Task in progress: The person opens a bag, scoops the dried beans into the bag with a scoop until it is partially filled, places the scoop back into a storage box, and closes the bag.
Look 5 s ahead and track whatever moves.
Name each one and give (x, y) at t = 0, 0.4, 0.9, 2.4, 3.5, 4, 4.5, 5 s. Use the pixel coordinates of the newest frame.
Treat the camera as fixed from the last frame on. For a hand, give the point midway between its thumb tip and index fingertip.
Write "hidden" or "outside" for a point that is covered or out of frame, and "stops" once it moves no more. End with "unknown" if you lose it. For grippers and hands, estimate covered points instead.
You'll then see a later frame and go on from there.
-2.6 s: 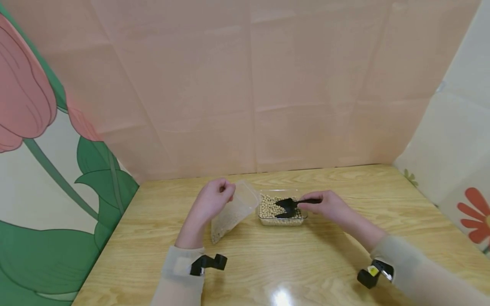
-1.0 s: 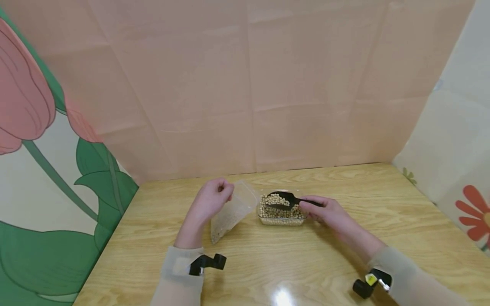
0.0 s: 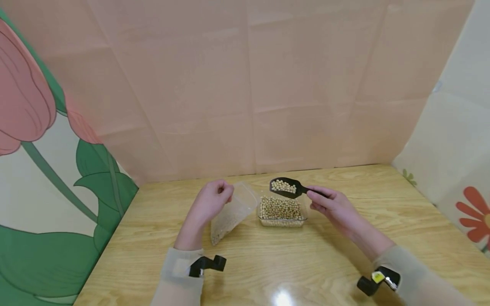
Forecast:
black plastic scoop: (292, 188) (285, 186) (270, 188) (259, 190) (288, 185) (297, 192) (297, 199) (297, 202)
right hand: (316, 192) (309, 188) (294, 187) (278, 187) (311, 184) (319, 190) (316, 196) (314, 199)

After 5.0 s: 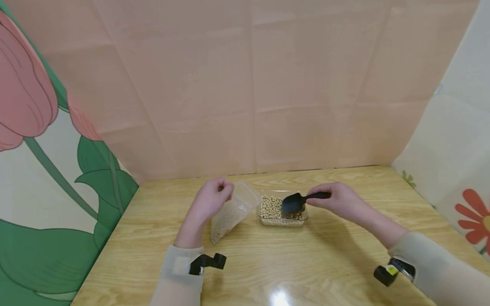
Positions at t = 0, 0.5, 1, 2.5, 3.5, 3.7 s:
black plastic scoop: (298, 201) (295, 206) (294, 207) (286, 205) (286, 202) hidden
right hand: (315, 199) (311, 203) (310, 205) (301, 205) (307, 203) unknown

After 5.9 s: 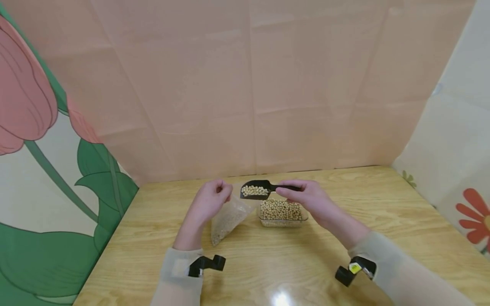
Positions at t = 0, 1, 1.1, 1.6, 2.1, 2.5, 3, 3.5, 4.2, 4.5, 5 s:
black plastic scoop: (263, 190) (257, 187) (257, 187) (258, 186) (272, 183) (289, 184) (302, 192) (304, 195) (298, 198) (295, 198) (292, 200)
right hand: (286, 188) (276, 185) (276, 185) (278, 184) (293, 182) (311, 183) (321, 190) (319, 194) (311, 195) (310, 195) (308, 198)

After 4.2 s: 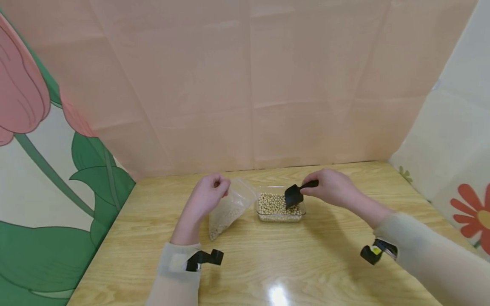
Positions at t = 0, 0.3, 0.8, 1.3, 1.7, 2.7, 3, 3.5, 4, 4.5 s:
black plastic scoop: (296, 194) (293, 194) (290, 196) (286, 198) (285, 197) (288, 193) (291, 189) (290, 182) (282, 179) (270, 179)
right hand: (310, 191) (308, 190) (306, 194) (302, 195) (301, 195) (311, 194) (313, 192) (314, 185) (306, 181) (295, 180)

